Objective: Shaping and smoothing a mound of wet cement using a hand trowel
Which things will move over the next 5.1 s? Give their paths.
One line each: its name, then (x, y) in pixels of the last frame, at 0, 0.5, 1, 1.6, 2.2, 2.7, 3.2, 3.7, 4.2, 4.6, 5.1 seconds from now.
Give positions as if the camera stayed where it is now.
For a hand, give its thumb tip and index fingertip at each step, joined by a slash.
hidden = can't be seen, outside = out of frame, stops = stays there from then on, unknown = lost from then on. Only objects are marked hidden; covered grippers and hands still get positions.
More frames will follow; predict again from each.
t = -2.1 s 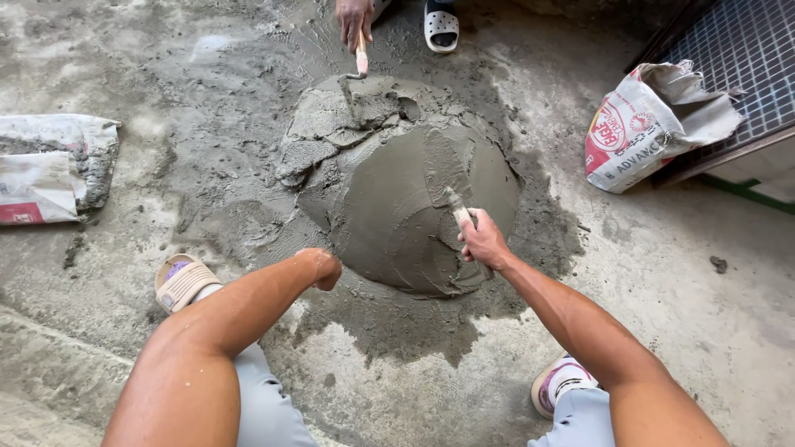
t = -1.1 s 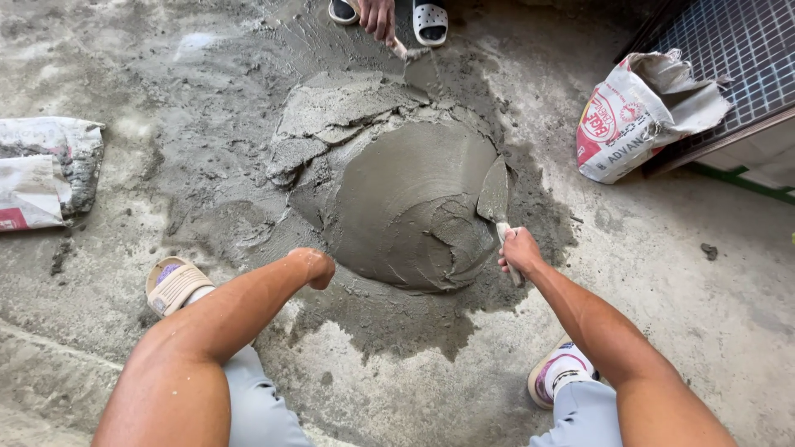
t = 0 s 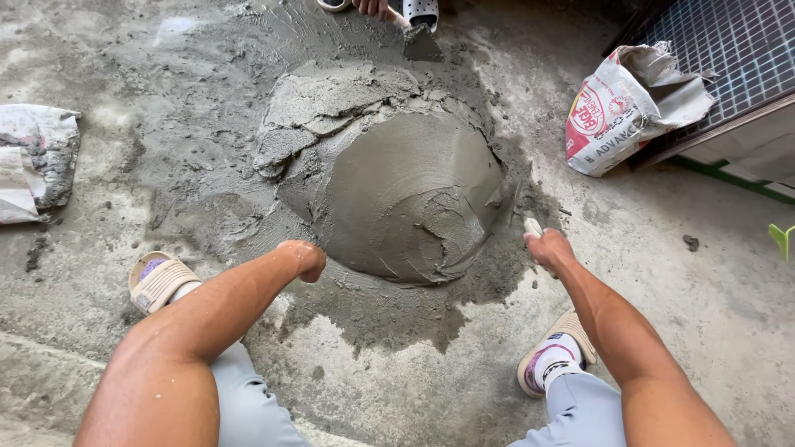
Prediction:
pointed hand trowel with pale handle: (523, 216) (506, 224) (492, 208) (483, 190) (451, 187) (429, 187) (410, 194) (384, 210) (369, 232) (363, 250) (362, 270)
right hand: (528, 239)/(540, 248) (509, 254)/(524, 255) (490, 234)/(505, 235) (479, 223)/(493, 225) (457, 225)/(468, 216) (437, 227)/(450, 209) (424, 235)/(435, 213) (407, 249)/(413, 223) (397, 274)/(400, 244) (396, 287)/(394, 261) (398, 305)/(396, 283)

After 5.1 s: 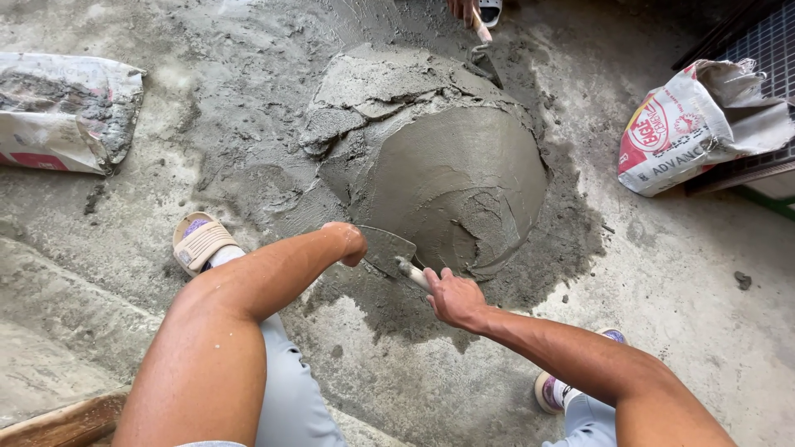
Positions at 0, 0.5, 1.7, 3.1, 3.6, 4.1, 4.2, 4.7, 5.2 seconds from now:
pointed hand trowel with pale handle: (397, 258) (400, 271) (406, 241) (470, 179) (503, 183) (527, 195) (531, 199) (541, 222) (541, 230)
right hand: (430, 298)/(429, 276) (428, 319)/(441, 312) (422, 285)/(428, 265) (486, 218)/(490, 219) (515, 214)/(516, 219) (537, 222)/(525, 236) (541, 226)/(532, 235) (553, 239)/(539, 259) (556, 253)/(547, 273)

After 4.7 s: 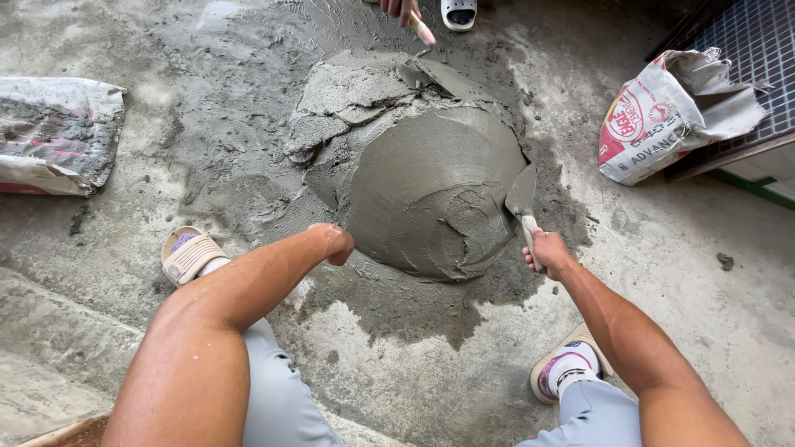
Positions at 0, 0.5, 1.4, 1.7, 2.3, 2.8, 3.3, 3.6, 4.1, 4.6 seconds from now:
pointed hand trowel with pale handle: (524, 211) (526, 219) (543, 214) (531, 212) (519, 197) (504, 179) (485, 175) (478, 173) (462, 172) (444, 176)
right hand: (537, 228)/(525, 248) (541, 241)/(535, 262) (552, 239)/(554, 255) (540, 238)/(542, 253) (516, 227)/(528, 240) (500, 217)/(513, 221) (484, 214)/(498, 217) (479, 213)/(491, 214) (469, 212)/(478, 213) (454, 219)/(468, 209)

